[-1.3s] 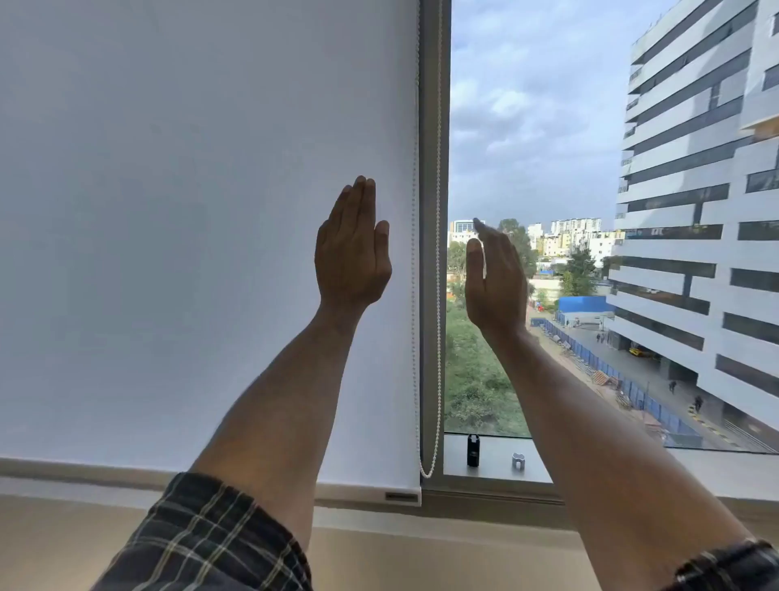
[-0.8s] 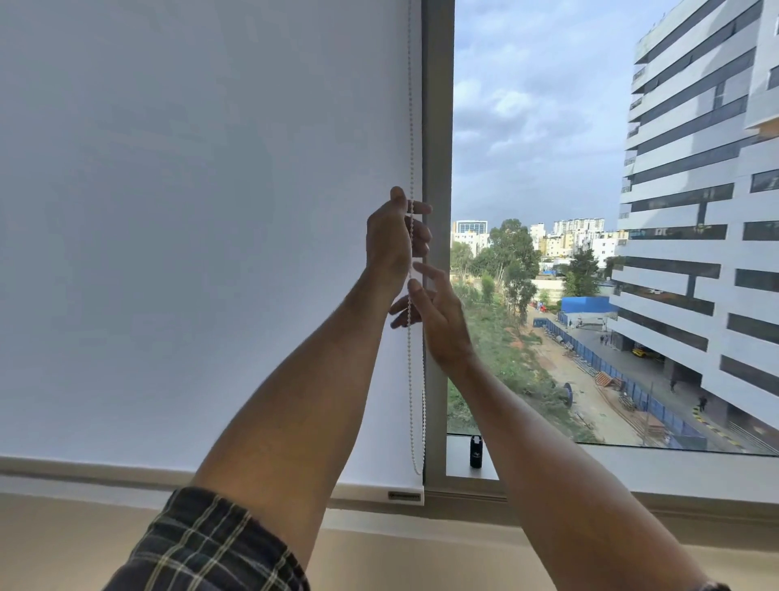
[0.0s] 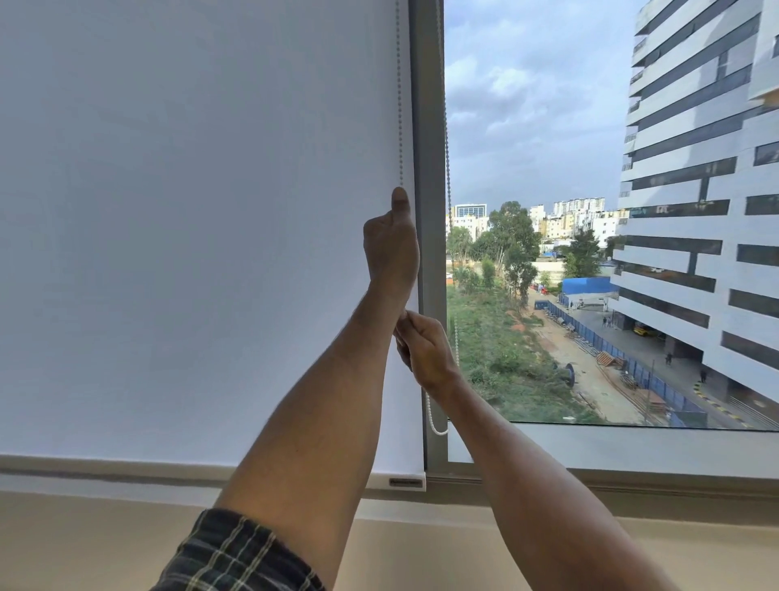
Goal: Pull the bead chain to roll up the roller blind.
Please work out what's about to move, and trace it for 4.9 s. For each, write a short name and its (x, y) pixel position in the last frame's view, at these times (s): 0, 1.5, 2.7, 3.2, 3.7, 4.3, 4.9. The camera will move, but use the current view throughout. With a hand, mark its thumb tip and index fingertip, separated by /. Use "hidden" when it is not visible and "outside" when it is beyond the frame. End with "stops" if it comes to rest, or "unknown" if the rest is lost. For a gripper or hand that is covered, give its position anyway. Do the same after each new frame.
white bead chain: (403, 219) (417, 263) (434, 274) (431, 241) (413, 274) (426, 266) (443, 284)
white roller blind: (207, 238) (227, 229) (240, 226) (238, 214) (233, 210) (234, 192) (232, 194)
left hand: (400, 196)/(406, 244) (415, 318)/(428, 361) (395, 273)/(428, 295) (423, 238)/(436, 285) (410, 290)/(420, 339) (427, 362)/(432, 410) (397, 278)/(429, 322)
right hand: (398, 313)/(407, 344) (429, 255)/(397, 273) (424, 311)/(413, 338) (414, 345)/(420, 364) (450, 292)/(436, 307) (420, 274)/(421, 309) (435, 304)/(417, 329)

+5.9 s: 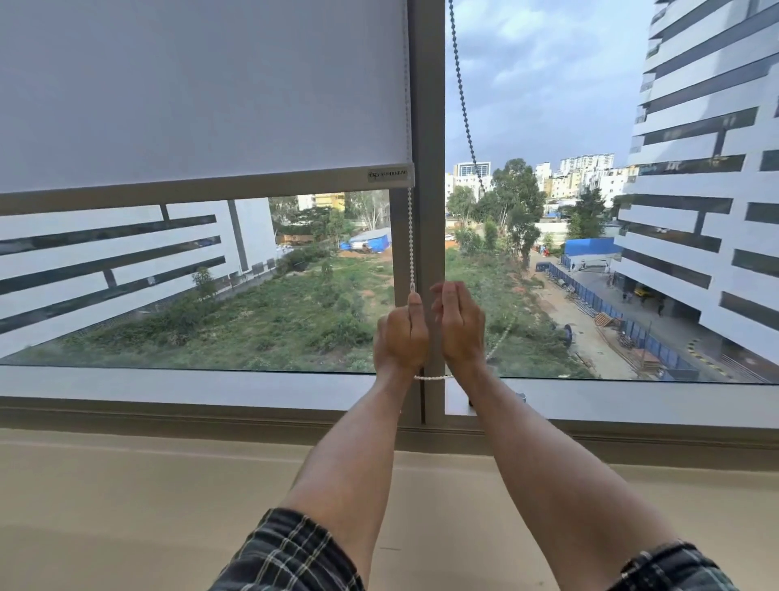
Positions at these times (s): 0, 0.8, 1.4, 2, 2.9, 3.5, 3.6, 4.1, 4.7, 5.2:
white bead chain: (411, 232) (416, 234) (422, 224) (409, 236) (405, 243) (407, 218) (407, 223) (410, 209) (406, 224) (411, 216)
white roller blind: (203, 101) (220, 92) (224, 56) (227, 45) (99, 36) outside hidden hidden hidden hidden
left hand: (414, 293)/(419, 340) (404, 338)/(409, 367) (418, 239)/(433, 288) (412, 296)/(422, 343) (398, 350)/(407, 372) (408, 240)/(416, 286) (407, 249)/(414, 298) (411, 315)/(418, 358) (381, 300)/(418, 322) (411, 237)/(418, 290)
right hand: (451, 284)/(432, 296) (412, 253)/(421, 294) (409, 346)/(409, 366) (424, 238)/(402, 252) (400, 282)/(406, 317) (394, 352)/(402, 367) (402, 349)/(400, 364) (405, 227)/(384, 251) (400, 291)/(393, 322) (399, 339)/(396, 354)

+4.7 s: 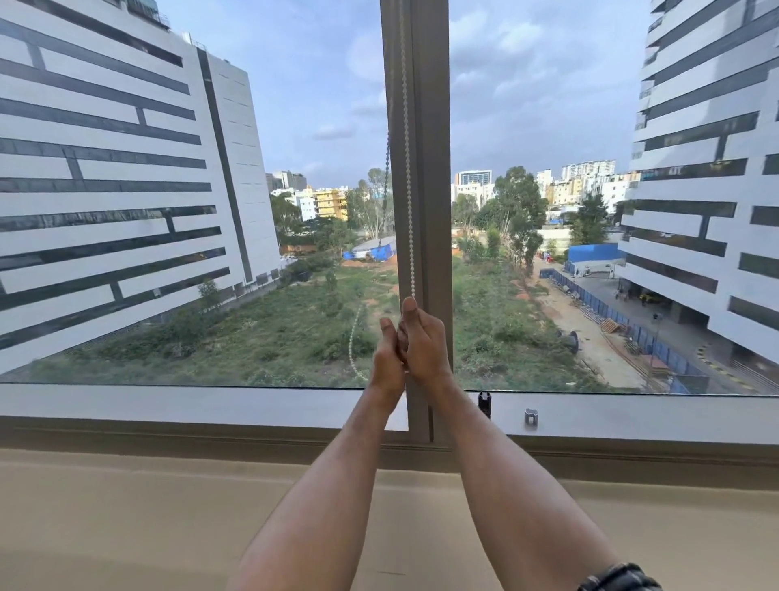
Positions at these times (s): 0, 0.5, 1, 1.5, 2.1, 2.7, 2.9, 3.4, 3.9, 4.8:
white bead chain: (411, 238) (416, 230) (419, 226) (418, 234) (412, 230) (415, 220) (418, 220) (410, 231) (422, 231) (425, 237)
left hand: (386, 315)/(426, 338) (417, 252)/(425, 306) (423, 331)/(438, 369) (399, 334)/(427, 369) (413, 259)/(420, 310) (423, 340)/(434, 380) (410, 339)/(434, 377) (401, 264)/(438, 301) (420, 280)/(446, 327) (391, 288)/(421, 323)
right hand: (406, 306)/(400, 338) (406, 355)/(403, 372) (417, 255)/(396, 268) (411, 272)/(415, 310) (407, 361)/(398, 368) (418, 242)/(407, 275) (417, 252)/(418, 293) (413, 348)/(407, 370) (439, 312)/(425, 325) (422, 290)/(408, 318)

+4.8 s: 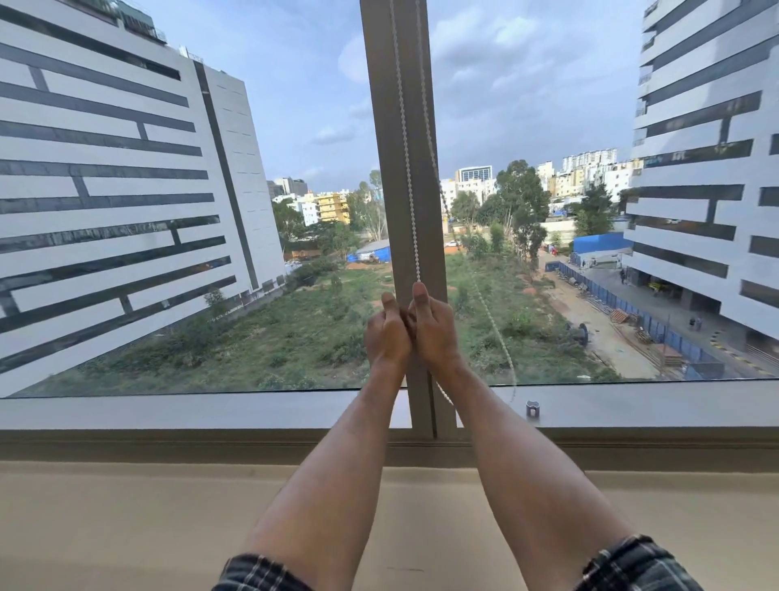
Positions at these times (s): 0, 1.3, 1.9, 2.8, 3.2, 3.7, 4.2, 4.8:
white bead chain: (415, 238) (405, 223) (409, 230) (405, 230) (406, 217) (428, 226) (410, 210) (393, 216)
left hand: (385, 289)/(416, 322) (419, 326)/(428, 369) (395, 262)/(427, 294) (406, 287)/(427, 335) (417, 326)/(427, 370) (422, 341)/(430, 356) (406, 232)/(426, 274) (396, 276)/(422, 317)
right hand: (415, 289)/(402, 317) (408, 236)/(389, 272) (404, 310)/(390, 328) (426, 346)/(412, 347) (410, 233)/(395, 269) (428, 263)/(432, 304) (406, 324)/(408, 343) (432, 253)/(410, 263)

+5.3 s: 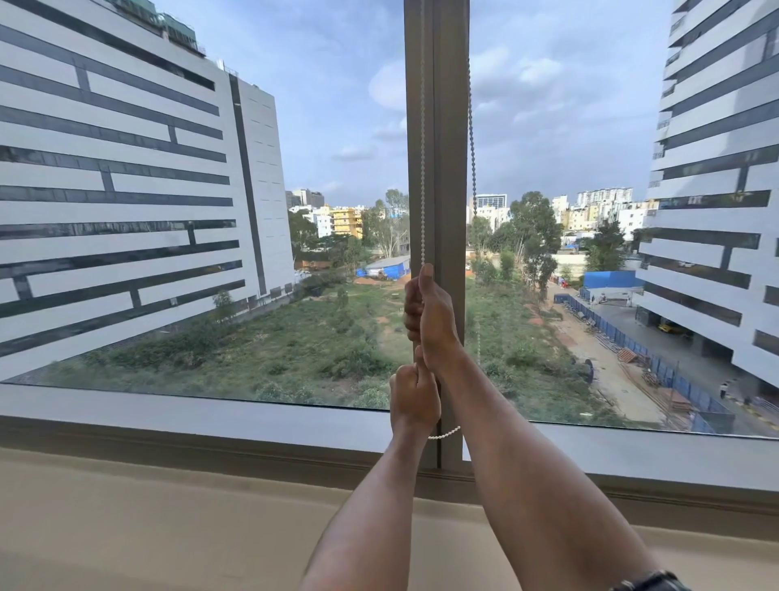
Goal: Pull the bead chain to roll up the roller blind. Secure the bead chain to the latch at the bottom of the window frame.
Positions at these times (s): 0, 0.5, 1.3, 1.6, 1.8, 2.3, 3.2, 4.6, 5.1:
white bead chain: (424, 238) (434, 256) (428, 246) (426, 251) (430, 265) (425, 286) (467, 326) stops
black chain latch: (498, 436) (498, 436) (498, 436) (498, 436) (498, 436) (498, 436) hidden (498, 443) (448, 479)
small silver latch clip: (545, 451) (545, 451) (545, 451) (545, 451) (545, 451) (545, 451) hidden (528, 419) hidden
left hand: (419, 352)/(426, 396) (401, 331)/(414, 349) (422, 262)/(429, 315) (423, 265)/(428, 316) (427, 281)/(439, 315) (436, 302)/(423, 287) (519, 403)/(522, 399) (512, 448)/(499, 445) (464, 486)/(461, 490)
right hand: (425, 265)/(412, 303) (428, 322)/(414, 347) (437, 335)/(423, 358) (428, 356)/(413, 353) (419, 388)/(404, 377) (430, 409)/(421, 412) (518, 451)/(517, 443) (518, 414)/(514, 412) (460, 441)/(455, 447)

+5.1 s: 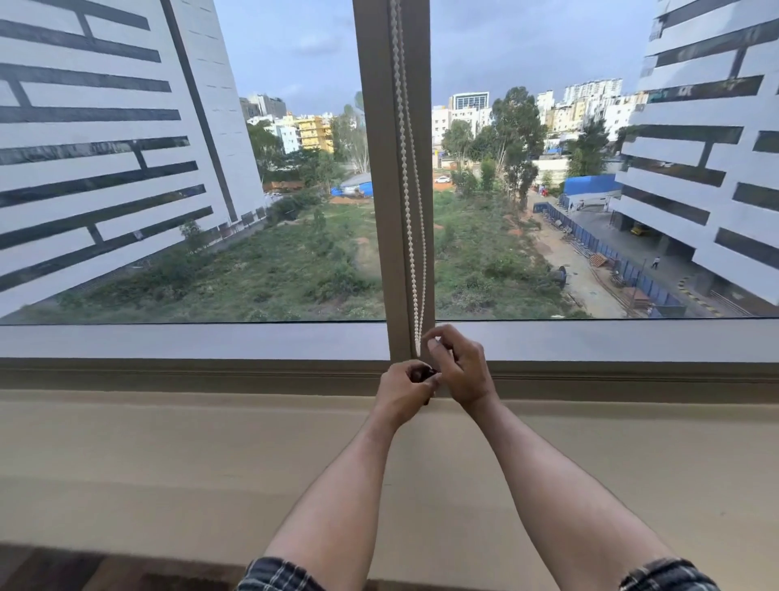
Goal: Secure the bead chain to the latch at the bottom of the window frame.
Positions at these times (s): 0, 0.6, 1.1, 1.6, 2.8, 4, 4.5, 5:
white bead chain: (409, 219) (392, 224) (420, 228) (460, 261) (463, 248) (443, 225) (457, 245) (444, 253)
black chain latch: (421, 375) (387, 376) (376, 375) (384, 360) (392, 346) (386, 342) (388, 346) (393, 352)
small silver latch clip: hidden hidden hidden (407, 361) (432, 346) (398, 307) (396, 317) (400, 327)
left hand: (438, 380)/(435, 384) (401, 372)/(396, 365) (389, 374)/(387, 368) (391, 355)/(396, 349) (387, 325)/(390, 331) (382, 322)/(387, 329) (394, 332)/(395, 329) (398, 348)/(402, 339)
right hand: (432, 340)/(427, 345) (376, 327)/(391, 340) (393, 328)/(392, 341) (402, 316)/(396, 335) (434, 325)/(427, 325) (389, 324)/(388, 304) (405, 330)/(400, 306) (408, 332)/(402, 319)

